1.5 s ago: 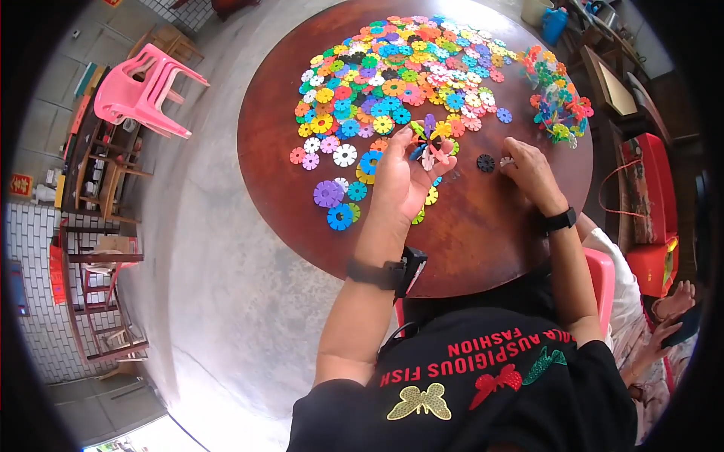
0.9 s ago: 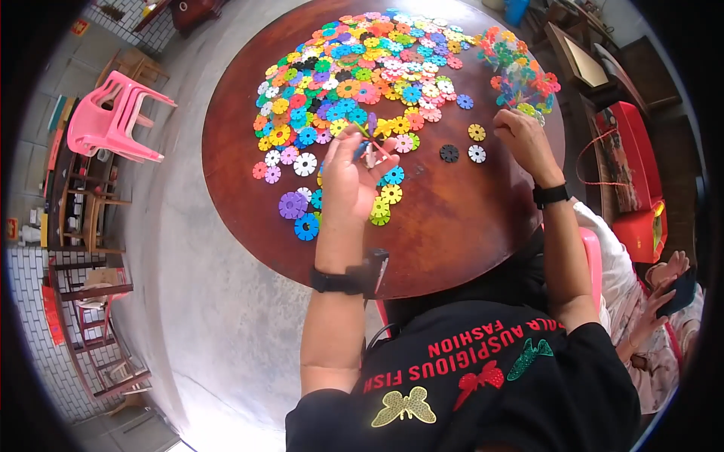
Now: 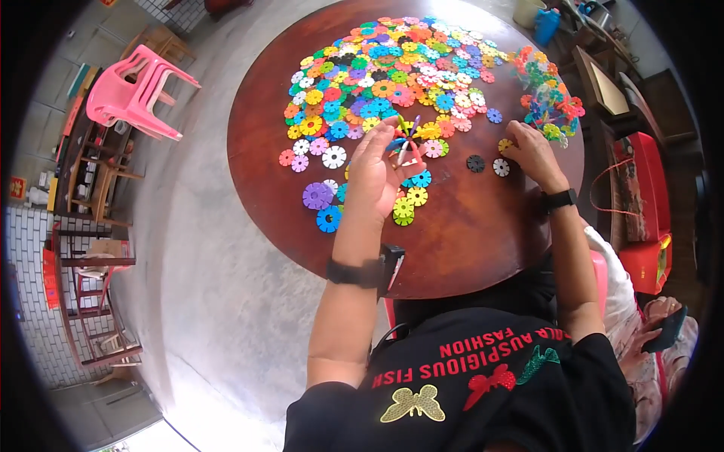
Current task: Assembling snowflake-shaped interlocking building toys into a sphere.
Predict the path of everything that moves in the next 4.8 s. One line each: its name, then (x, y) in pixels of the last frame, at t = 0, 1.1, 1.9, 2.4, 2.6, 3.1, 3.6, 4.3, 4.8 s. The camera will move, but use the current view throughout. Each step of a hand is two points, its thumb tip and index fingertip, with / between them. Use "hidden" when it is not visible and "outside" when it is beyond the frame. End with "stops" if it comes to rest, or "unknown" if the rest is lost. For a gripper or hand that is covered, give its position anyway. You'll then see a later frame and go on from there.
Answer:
multicolored snowflake disc assembly: (407, 141) (398, 146) (401, 145) (400, 146) (403, 144) (403, 142) (405, 144) (416, 151) (418, 155)
coral pink snowflake disc: hidden hidden hidden hidden hidden hidden (466, 122) (437, 147) (438, 150)
left hand: (385, 127)/(396, 123) (384, 133)/(382, 128) (390, 133)/(390, 128) (385, 131)/(389, 128) (376, 126)/(392, 127) (374, 123)/(394, 126) (377, 127)/(395, 130) (403, 129)/(410, 132) (408, 130)/(413, 133)
right hand: (508, 148)/(516, 138) (469, 117)/(470, 105) (477, 110)/(477, 105) (477, 114)/(466, 102) (467, 129)/(457, 117) (467, 129)/(471, 120) (468, 127)/(468, 116) (449, 149)/(456, 145) (447, 152)/(458, 151)

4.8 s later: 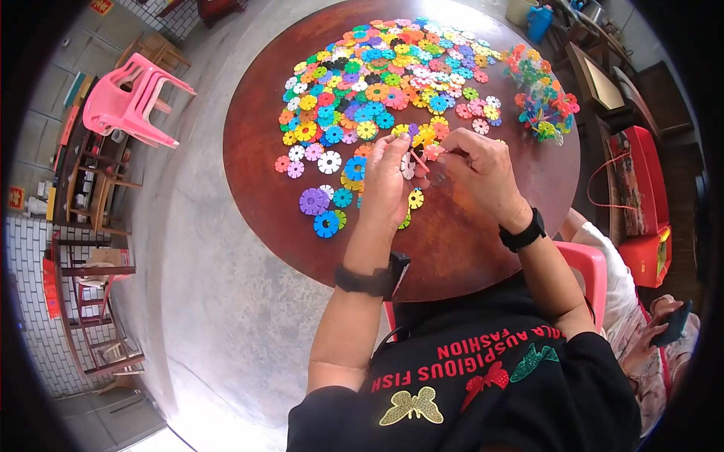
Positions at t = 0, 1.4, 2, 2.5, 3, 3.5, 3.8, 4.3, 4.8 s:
multicolored snowflake disc assembly: (413, 157) (421, 161) (401, 159) (423, 164) (423, 167) (421, 166) (421, 168) (422, 170) (429, 170)
coral pink snowflake disc: (432, 151) (440, 160) (460, 165) (446, 167) (442, 170) (442, 171) (440, 174) stops
left hand: (402, 133)/(407, 136) (416, 138)/(421, 146) (397, 135)/(398, 144) (422, 143)/(422, 152) (421, 145)/(422, 151) (422, 145)/(419, 152) (422, 148)/(419, 154) (424, 150)/(421, 157) (433, 154)/(429, 159)
right hand: (441, 154)/(453, 152) (444, 162)/(457, 162) (461, 167)/(478, 171) (449, 167)/(467, 169) (447, 169)/(461, 171) (446, 170)/(460, 169) (444, 175)/(458, 172) (445, 175)/(456, 172) (451, 178)/(453, 173)

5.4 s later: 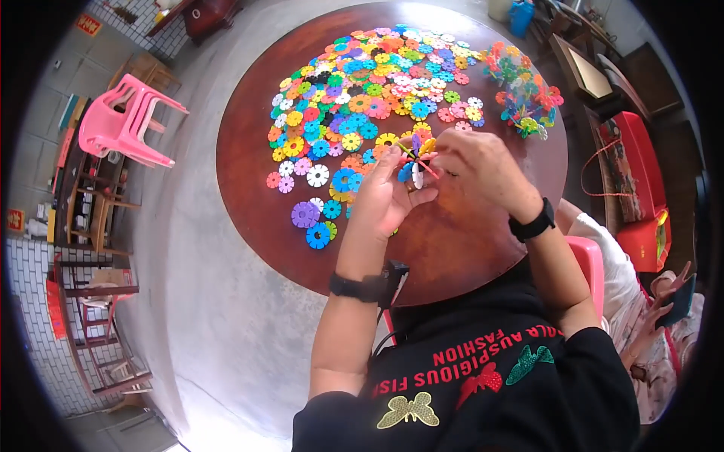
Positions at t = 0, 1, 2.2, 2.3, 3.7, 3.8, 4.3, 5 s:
multicolored snowflake disc assembly: (416, 162) (401, 159) (413, 163) (412, 163) (428, 172) (428, 171) (434, 172) (399, 160)
yellow snowflake disc: hidden (478, 161) (439, 178) (438, 179) (462, 164) (461, 163) (460, 175) (414, 150)
left hand: (392, 144)/(416, 141) (374, 143)/(403, 145) (397, 144)/(410, 144) (395, 143)/(409, 143) (429, 160)/(437, 137) (435, 166)/(436, 139) (448, 186)/(446, 145) (389, 146)/(400, 137)
right hand: (441, 156)/(444, 146) (482, 157)/(487, 154) (449, 176)/(451, 167) (448, 177)/(449, 167) (472, 159)/(467, 150) (468, 159)/(465, 149) (465, 173)/(462, 160) (484, 145)/(483, 131)

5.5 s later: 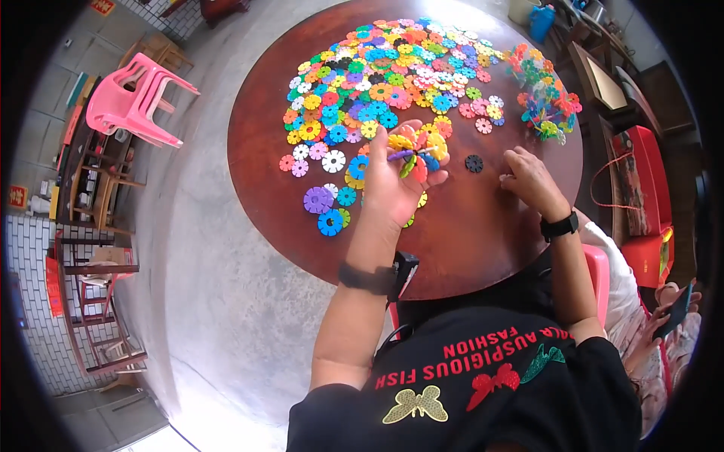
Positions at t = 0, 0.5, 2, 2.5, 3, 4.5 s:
multicolored snowflake disc assembly: (415, 153) (435, 165) (443, 177) stops
yellow snowflake disc: (437, 149) (458, 163) (458, 188) (462, 181) (465, 179) (467, 189)
white snowflake disc: (488, 162) (471, 146) (465, 168) (471, 161) (472, 159) (479, 164)
left hand: (376, 125)/(415, 124) (404, 127)/(436, 130) (437, 142)/(445, 151) (428, 139)/(440, 148) (421, 134)/(450, 148) (417, 129)/(461, 154)
right hand: (508, 177)/(514, 167) (477, 145)/(480, 138) (475, 168)/(480, 166) (478, 163)/(480, 159) (479, 162)/(482, 155) (487, 162)/(486, 153)

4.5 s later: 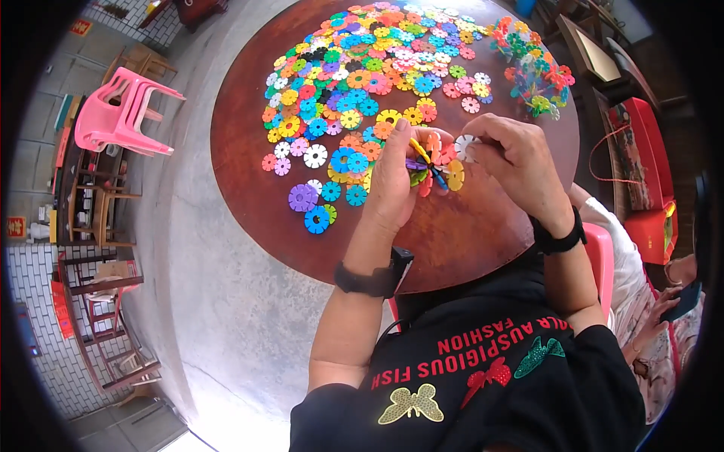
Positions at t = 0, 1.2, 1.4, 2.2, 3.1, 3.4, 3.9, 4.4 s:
multicolored snowflake disc assembly: (430, 165) (430, 158) (430, 158) (421, 152) (426, 148) (433, 152) (432, 155) (420, 153)
yellow snowflake disc: (455, 175) (459, 165) (460, 166) (447, 155) hidden hidden hidden (444, 153)
white snowflake disc: (465, 148) (457, 139) (457, 139) (446, 129) (446, 121) (448, 124) (446, 129) (439, 129)
left hand: (395, 117)/(447, 139) (399, 118)/(443, 133) (402, 120)/(444, 132) (381, 117)/(427, 126) (384, 118)/(427, 118) (412, 122)/(435, 119) (440, 150)/(441, 134) (421, 143)/(425, 131)
right hand: (474, 146)/(472, 136) (465, 140)/(464, 131) (464, 142)/(465, 132) (469, 134)/(473, 131) (448, 146)/(464, 143) (452, 145)/(462, 141) (454, 150)/(458, 146) (470, 126)/(474, 111)

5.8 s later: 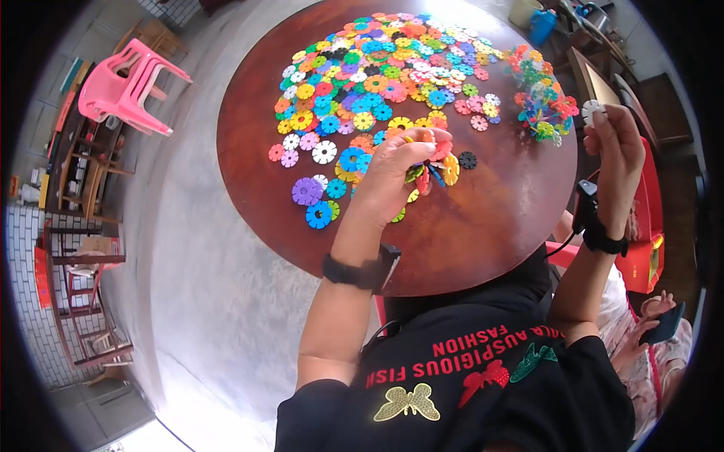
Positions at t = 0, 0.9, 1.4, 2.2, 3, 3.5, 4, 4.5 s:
multicolored snowflake disc assembly: (430, 164) (443, 169) (447, 170) (444, 152) (425, 151) (437, 160) (444, 163) (410, 146)
yellow snowflake disc: (450, 168) (464, 181) (467, 183) (464, 153) (469, 150) (470, 161) (468, 145) (416, 116)
white snowflake disc: (593, 112) (477, 157) (467, 155) (465, 138) (441, 127) (455, 138) (455, 134) (393, 117)
left hand: (431, 145)/(447, 139) (450, 153)/(458, 144) (457, 158)/(466, 155) (459, 161)/(452, 134) (435, 147)/(431, 124) (450, 159)/(447, 132) (402, 127)/(441, 127) (384, 114)/(412, 128)
right hand: (599, 113)/(595, 110) (484, 159)/(490, 155) (479, 158)/(482, 155) (468, 162)/(480, 169) (476, 152)/(489, 160) (471, 162)/(491, 171) (477, 152)/(491, 154) (478, 137)/(480, 130)

